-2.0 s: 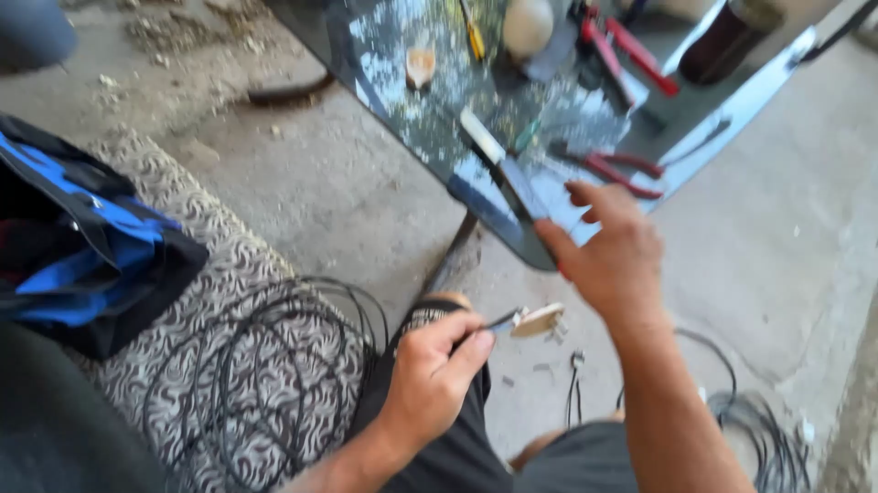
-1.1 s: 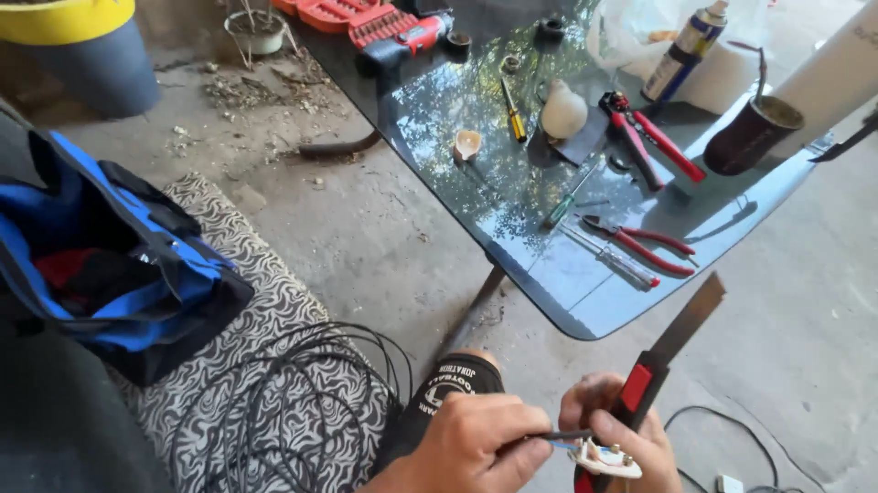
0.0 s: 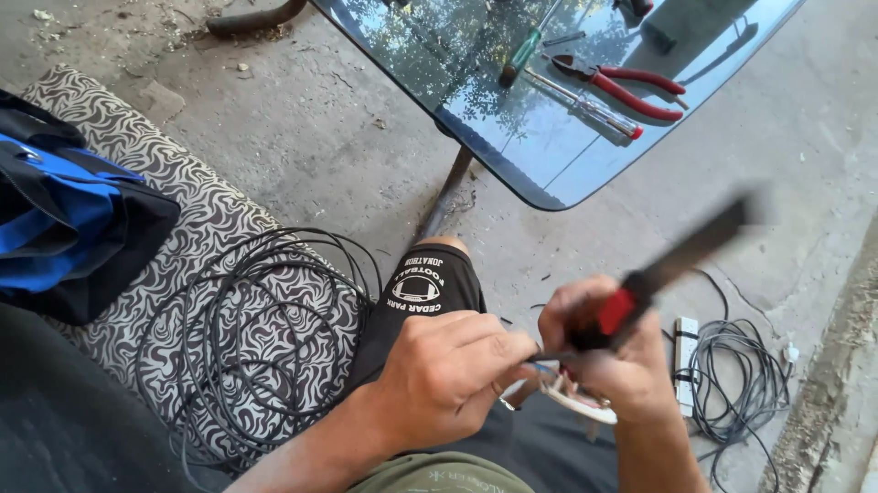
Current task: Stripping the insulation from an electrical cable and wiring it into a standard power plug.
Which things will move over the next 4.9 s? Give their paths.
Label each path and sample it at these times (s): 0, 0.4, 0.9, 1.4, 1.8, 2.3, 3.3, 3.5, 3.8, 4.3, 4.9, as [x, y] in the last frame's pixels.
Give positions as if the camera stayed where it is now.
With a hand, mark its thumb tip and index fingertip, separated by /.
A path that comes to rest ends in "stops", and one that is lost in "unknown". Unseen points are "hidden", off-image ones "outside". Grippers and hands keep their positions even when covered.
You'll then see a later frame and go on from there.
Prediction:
red and black utility knife: [624, 307] [595, 323] [607, 319] [595, 352] [546, 374] [522, 404] [584, 398] [598, 412] [612, 428] [615, 460] [607, 461]
white plug base with pins: [579, 401] [589, 412] [605, 425] [598, 423] [554, 405] [503, 402] [575, 459] [590, 479] outside outside outside
coiled black electrical cable: [254, 342] [265, 335] [275, 331] [274, 335] [282, 330] [299, 330] [300, 331] [307, 331] [311, 332] [340, 325] [338, 323]
left hand: [526, 363]/[533, 347] [542, 369]/[544, 365] [562, 383]/[564, 371] [555, 379]/[557, 378] [514, 362]/[518, 359] [492, 365]/[508, 366] [550, 409]/[547, 410] [564, 428]/[561, 426] [573, 453]/[568, 458] [594, 481]/[584, 468] [584, 485]/[580, 483]
right hand: [551, 361]/[562, 316] [581, 344]/[583, 300] [592, 346]/[583, 319] [564, 375]/[553, 331] [565, 363]/[553, 328] [519, 400]/[490, 382] [579, 410]/[561, 373] [597, 430]/[570, 385] [609, 464]/[586, 409] [620, 487]/[585, 448] [607, 472]/[583, 457]

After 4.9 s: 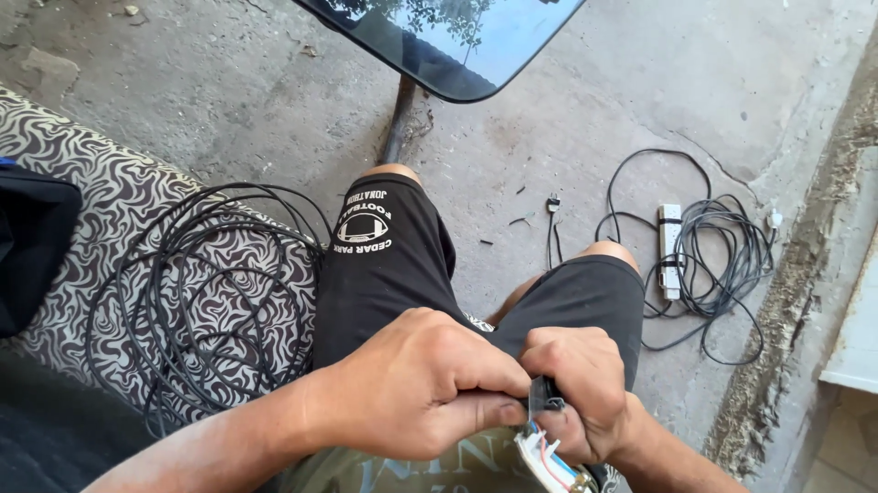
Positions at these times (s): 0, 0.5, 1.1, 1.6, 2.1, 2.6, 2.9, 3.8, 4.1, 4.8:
red and black utility knife: [540, 394] [521, 405] [603, 101] outside outside stops
white plug base with pins: [551, 466] [523, 393] [491, 312] [499, 225] [537, 218] [522, 214] [513, 217] [517, 244] [533, 263] [534, 278]
coiled black electrical cable: [209, 301] [160, 320] [100, 300] [83, 324] [127, 323] [130, 336] [150, 334] [144, 334] [129, 329] [154, 320]
left hand: [526, 418]/[524, 415] [512, 405]/[456, 408] [481, 303]/[464, 305] [438, 207]/[437, 228] [479, 245]/[469, 243] [464, 233]/[440, 254] [457, 241]/[438, 260] [463, 239]/[460, 218] [477, 249]/[476, 232] [479, 271]/[461, 276]
right hand: [547, 402]/[532, 384] [543, 424]/[530, 390] [599, 150]/[598, 76] outside [495, 236]/[509, 203] [497, 231]/[503, 201] [491, 231]/[493, 202] [491, 244]/[526, 238] [505, 276]/[549, 261] [513, 276]/[544, 266]

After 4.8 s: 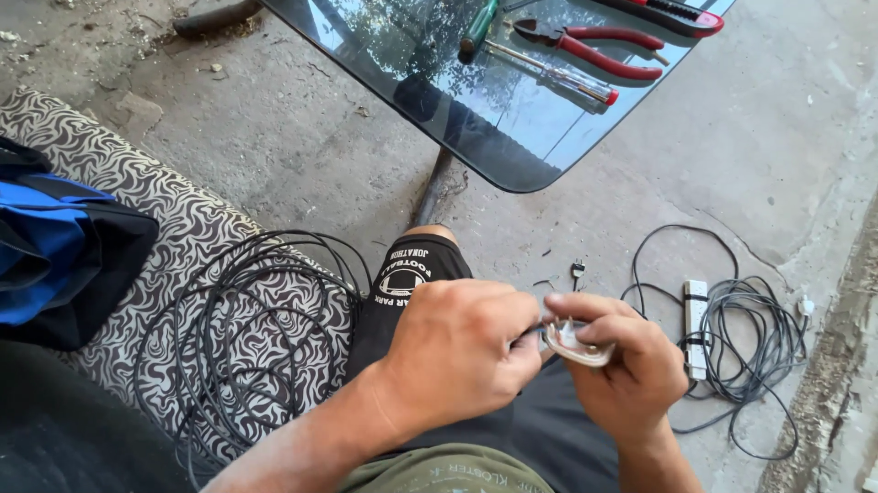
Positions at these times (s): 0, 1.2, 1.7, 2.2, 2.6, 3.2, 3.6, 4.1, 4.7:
white plug base with pins: [578, 346] [578, 345] [580, 323] [601, 330] [599, 318] [557, 293] [557, 302] [547, 291] [454, 203]
coiled black electrical cable: [247, 349] [258, 346] [256, 345] [252, 353] [249, 352] [239, 350] [241, 348] [239, 352] [187, 345]
left hand: [527, 334]/[510, 338] [524, 376]/[533, 364] [526, 335]/[529, 328] [537, 334]/[556, 319] [535, 330]/[553, 326] [536, 331]/[543, 337] [534, 346]/[549, 351] [520, 329]/[532, 326] [450, 246]/[457, 235]
right hand: [557, 342]/[587, 336] [560, 364]/[566, 330] [564, 334]/[573, 313] [579, 331]/[596, 318] [574, 320]/[597, 272] [581, 296]/[574, 262] [578, 300]/[575, 267] [564, 295]/[567, 269] [514, 91]/[516, 83]

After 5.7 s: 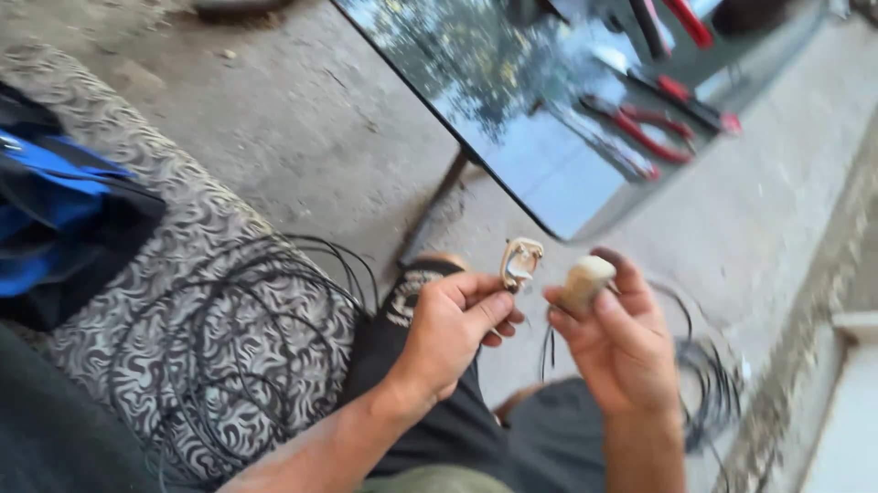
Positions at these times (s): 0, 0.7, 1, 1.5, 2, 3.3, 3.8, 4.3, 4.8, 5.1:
white plug base with pins: [520, 262] [545, 293] [541, 291] [559, 305] [563, 314] [569, 338] [595, 342] [577, 321] [568, 328] [575, 344]
beige plug cover: [586, 283] [578, 313] [574, 310] [564, 317] [571, 324] [577, 351] [600, 355] [585, 328] [573, 337] [580, 355]
coiled black electrical cable: [236, 356] [272, 368] stops
left hand: [509, 298]/[519, 291] [534, 326]/[537, 316] [529, 323]/[534, 313] [538, 331]/[549, 323] [539, 339]/[542, 340] [570, 367]/[533, 375] [584, 374]/[555, 368] [566, 368]/[554, 342] [584, 370]/[521, 354] [585, 381]/[534, 370]
right hand: [599, 298]/[600, 256] [588, 328]/[586, 293] [584, 324]/[584, 292] [572, 328]/[579, 293] [573, 332]/[585, 298] [575, 353]/[575, 320] [610, 352]/[591, 332] [605, 334]/[578, 310] [589, 346]/[579, 318] [590, 360]/[579, 338]

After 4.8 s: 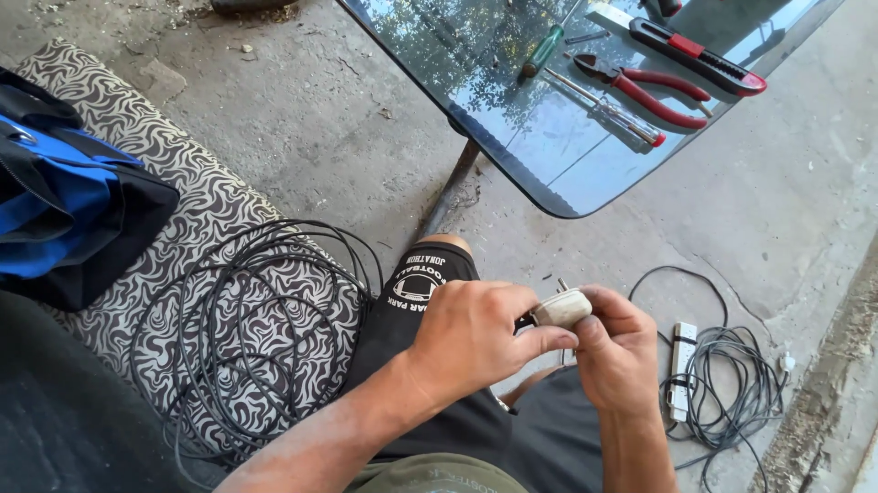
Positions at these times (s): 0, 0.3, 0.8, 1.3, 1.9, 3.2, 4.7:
white plug base with pins: [561, 301] [564, 316] [578, 358] [593, 379] [596, 327] [591, 321] [572, 268]
beige plug cover: [564, 310] [566, 326] [577, 369] [592, 389] [603, 332] [595, 329] [576, 278]
coiled black electrical cable: [252, 340] [254, 338] [271, 321] [288, 312] [278, 315] [281, 316] [246, 317]
left hand: [574, 343]/[510, 327] [572, 353]/[519, 342] [570, 391]/[528, 356] [590, 399]/[539, 380] [558, 351]/[565, 347] [546, 335]/[546, 338] [556, 300]/[561, 265]
right hand: [585, 320]/[577, 292] [581, 332]/[572, 312] [583, 385]/[593, 350] [604, 412]/[611, 377] [624, 339]/[601, 331] [611, 337]/[601, 331] [587, 270]/[594, 241]

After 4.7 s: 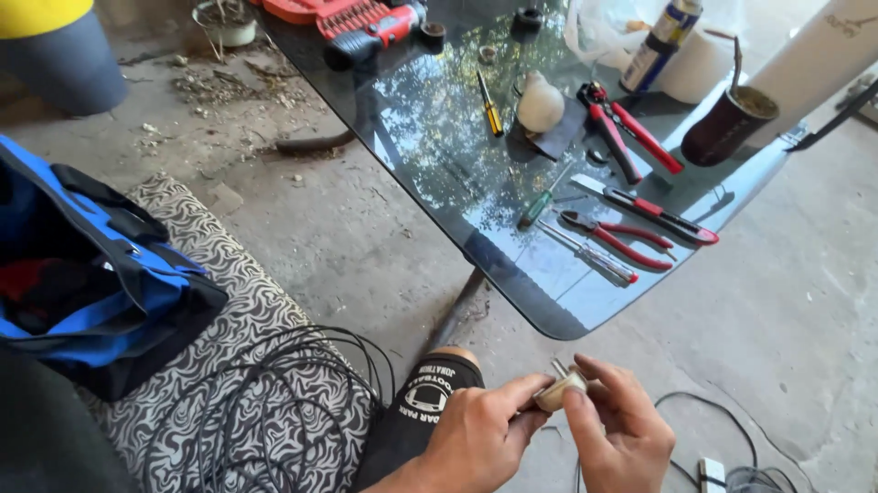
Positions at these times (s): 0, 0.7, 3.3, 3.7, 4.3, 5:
white plug base with pins: [560, 385] [514, 363] [474, 338] [471, 337] [482, 338] [499, 347]
beige plug cover: [562, 394] [520, 367] [561, 291] stops
coiled black electrical cable: [272, 414] [262, 433] [286, 428] [285, 422] [281, 424] [280, 430]
left hand: [546, 415]/[550, 381] [511, 375]/[519, 343] [455, 321]/[481, 316] [454, 321]/[480, 316] [466, 323]/[493, 317] [483, 334]/[497, 319]
right hand: [572, 387]/[578, 361] [516, 388]/[531, 348] unknown

